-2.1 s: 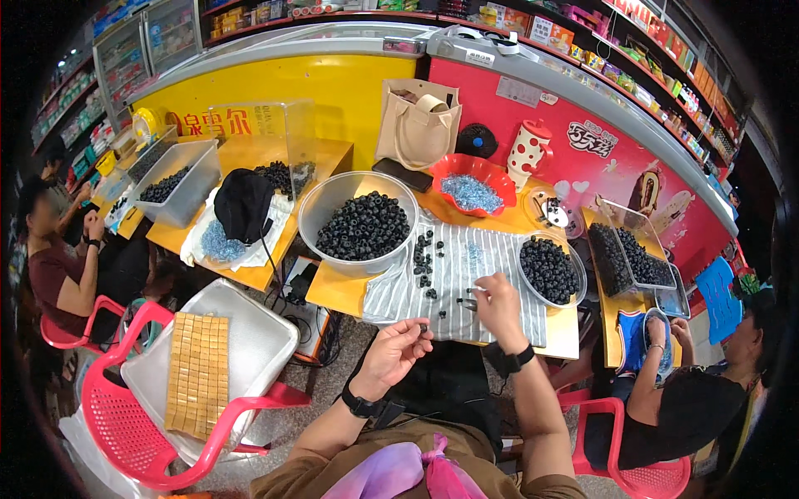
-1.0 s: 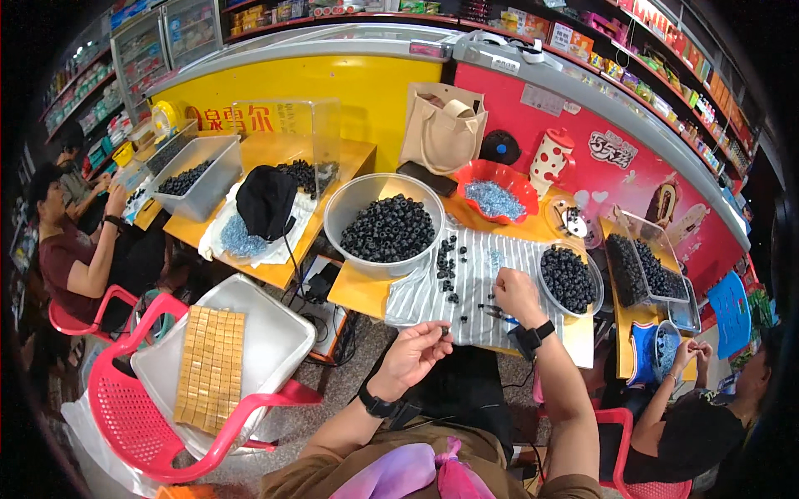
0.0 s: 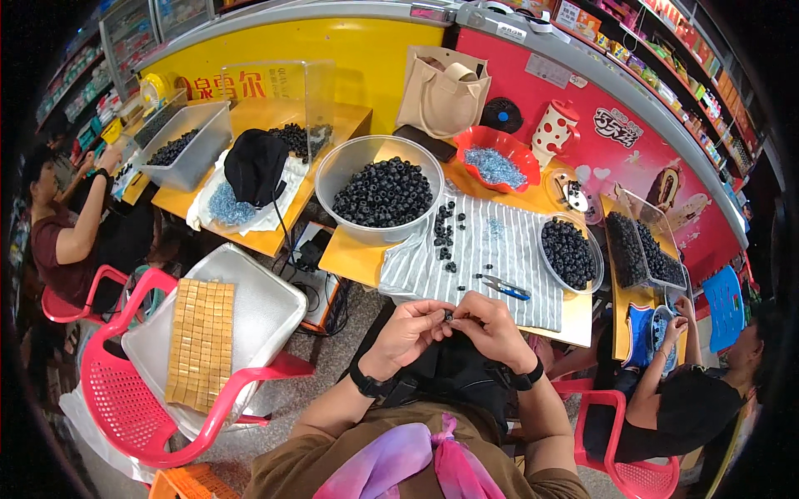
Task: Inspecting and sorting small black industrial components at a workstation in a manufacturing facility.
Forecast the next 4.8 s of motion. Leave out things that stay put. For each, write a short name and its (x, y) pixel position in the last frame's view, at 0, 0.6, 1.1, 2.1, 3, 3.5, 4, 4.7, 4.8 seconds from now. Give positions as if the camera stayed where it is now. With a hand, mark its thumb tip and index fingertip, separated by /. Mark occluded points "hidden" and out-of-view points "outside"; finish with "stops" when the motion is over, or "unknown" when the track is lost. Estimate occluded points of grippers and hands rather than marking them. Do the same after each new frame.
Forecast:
small black plastic socket: (449, 314) (447, 318) (441, 308) (457, 320) (462, 340) hidden hidden hidden hidden
tiny black plastic cap: (462, 288) (462, 288) (462, 295) (465, 319) hidden hidden hidden hidden hidden
right hand: (458, 322)/(461, 318) (457, 319)/(462, 317) (465, 300)/(465, 296) (461, 330)/(466, 324) (462, 348)/(463, 334) (552, 257)/(557, 245) (447, 254)/(455, 249) (454, 322)/(456, 312) (468, 311)/(471, 299)

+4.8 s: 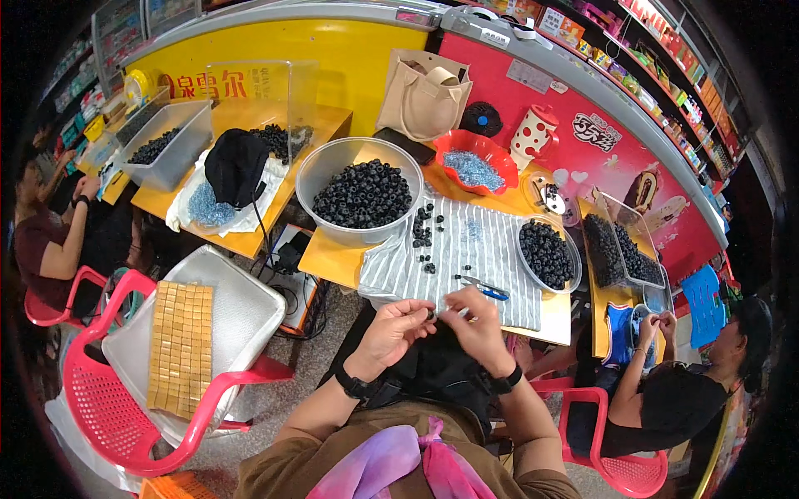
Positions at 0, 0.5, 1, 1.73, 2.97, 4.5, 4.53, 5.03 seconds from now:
small black plastic socket: (432, 317) (420, 307) (419, 303) (418, 305) (436, 324) (441, 319) stops
tiny black plastic cap: (467, 267) (467, 267) (467, 267) (467, 267) (467, 267) (448, 321) stops
tiny black plastic cap: hidden (458, 277) (440, 289) stops
left hand: (423, 311)/(434, 305) (411, 305)/(422, 297) (408, 301)/(419, 295) (407, 301)/(421, 296) (433, 321)/(441, 319) (431, 316)/(444, 309) (432, 317)/(444, 310) (434, 323)/(443, 314)
right hand: (449, 311)/(453, 300) (463, 283)/(461, 279) (476, 264)/(475, 256) (460, 263)/(461, 259) (438, 329)/(445, 328) (447, 329)/(450, 322) stops

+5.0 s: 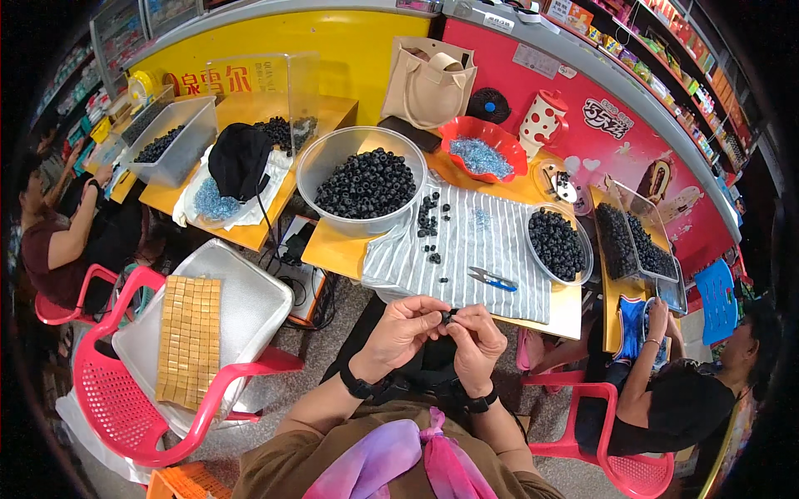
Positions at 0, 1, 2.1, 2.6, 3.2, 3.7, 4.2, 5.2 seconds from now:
small black plastic socket: (446, 317) (449, 344) hidden hidden hidden hidden hidden hidden
small black plastic socket: hidden hidden hidden (432, 241) (439, 318) (412, 302) (413, 302) (430, 311)
left hand: (436, 315)/(446, 306) (444, 340)/(459, 307) (416, 300)/(427, 292) (397, 294)/(409, 286) (435, 316)/(444, 305) (403, 296)/(416, 298) (401, 294)/(411, 296) (420, 305)/(427, 303)
right hand: (448, 326)/(452, 321) (440, 354)/(442, 335) (477, 247)/(476, 232) (435, 247)/(432, 239) (442, 324)/(437, 313) (479, 235)/(481, 228) (478, 233)/(484, 232) (432, 320)/(436, 316)

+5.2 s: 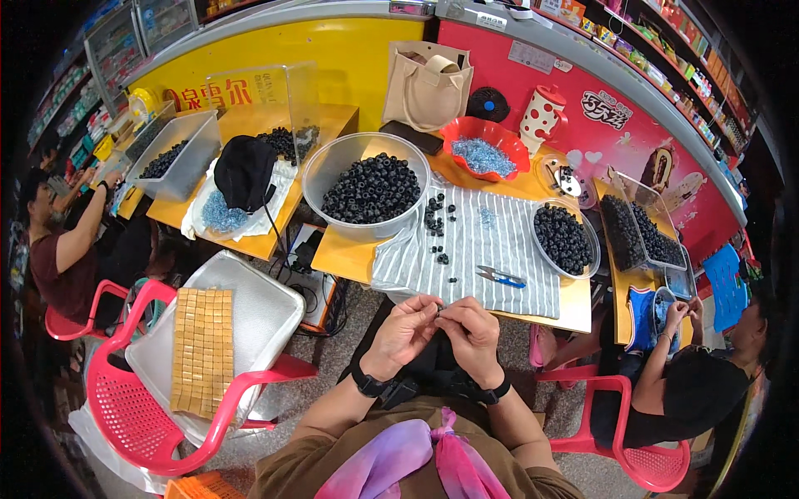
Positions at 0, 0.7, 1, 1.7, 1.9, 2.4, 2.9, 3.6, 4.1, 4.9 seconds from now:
small black plastic socket: (439, 311) (428, 305) (427, 301) (447, 311) (446, 310) (444, 311) (441, 312) (436, 330) stops
tiny black plastic cap: (452, 279) (451, 279) (450, 284) (452, 310) (451, 309) hidden hidden hidden hidden hidden
left hand: (430, 305)/(436, 303) (418, 301)/(427, 295) (418, 300)/(428, 294) (437, 307)/(445, 301) (436, 307)/(444, 301) (437, 309)/(443, 301) (437, 307)/(442, 284) (431, 328)/(445, 286) (433, 328)/(447, 287) (434, 326)/(448, 295)
right hand: (442, 319)/(445, 315) (456, 283)/(457, 276) (455, 285)/(454, 283) (457, 309)/(454, 307) (456, 311)/(453, 308) (452, 311)/(451, 315) (445, 317)/(440, 300) (433, 339)/(431, 311) (439, 338)/(437, 310) (441, 339)/(438, 320)

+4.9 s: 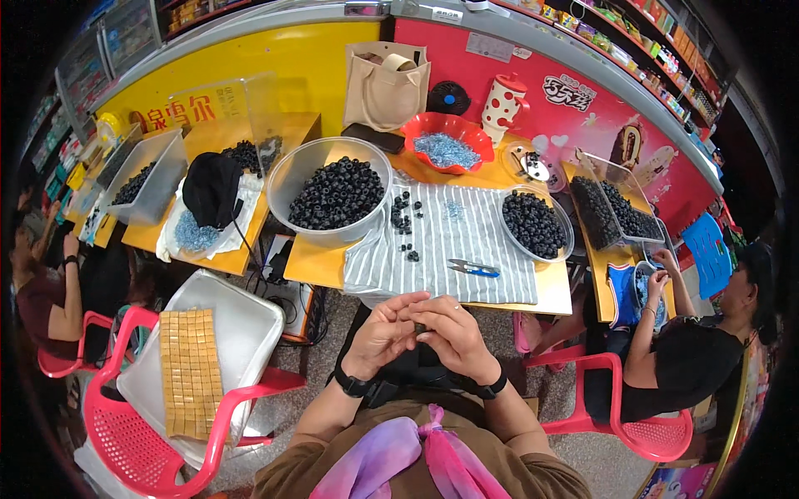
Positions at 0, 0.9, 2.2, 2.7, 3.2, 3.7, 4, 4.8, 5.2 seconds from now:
blue-handled snips: (474, 268) (474, 268) (474, 268) (474, 268) (474, 268) (474, 268) (471, 268) (459, 280) (454, 281)
small black plastic socket: (419, 328) (444, 320) hidden hidden hidden hidden hidden hidden hidden
small black plastic socket: hidden hidden hidden (429, 203) (431, 255) (433, 279) (430, 278) (422, 272) (421, 273)
left hand: (413, 324)/(425, 292) (422, 322)/(435, 296) (392, 302)/(405, 291) (403, 303)/(414, 293) (412, 291)/(421, 278) (436, 283)/(438, 271) (435, 286)/(434, 276) (426, 282)/(423, 270) (421, 278)/(420, 267)
right hand: (421, 336)/(416, 318) (449, 323)/(443, 309) (422, 244)/(415, 235) (433, 207)/(430, 200) (434, 252)/(428, 247) (447, 275)/(443, 267) (472, 274)/(475, 268) (458, 287)/(462, 288) (458, 289)/(457, 289)

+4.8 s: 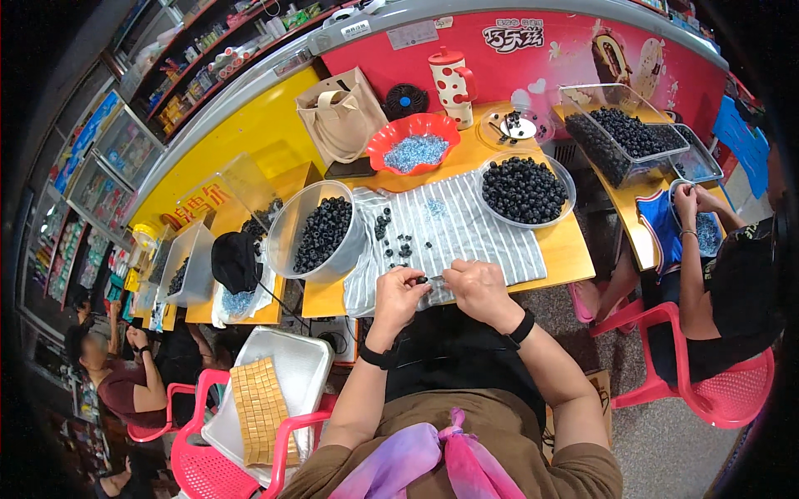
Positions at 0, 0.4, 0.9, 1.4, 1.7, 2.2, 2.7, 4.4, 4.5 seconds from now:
blue-handled snips: (449, 278) (444, 280) (439, 281) (470, 251) stops
small black plastic socket: (421, 279) (421, 280) (422, 281) (405, 288) (404, 292) (405, 297) (420, 308) (418, 319) (423, 321)
tiny black plastic cap: hidden hidden hidden (417, 271) (417, 271) (417, 271) (417, 271) (416, 317) (416, 318)
left hand: (427, 287)/(421, 277) (422, 285)/(419, 275) (419, 283)/(419, 276) (399, 284)/(405, 281) (399, 294)/(406, 286) (399, 299)/(403, 291) (410, 310)/(417, 299) (409, 322)/(416, 310) (413, 324)/(420, 312)
right hand: (453, 284)/(458, 284) (454, 286)/(453, 286) (445, 287)/(444, 286) (464, 258)/(472, 258) (458, 232)/(465, 228) (457, 215)/(464, 212) (434, 299)/(435, 294) (428, 324)/(422, 314) (428, 329)/(421, 315)

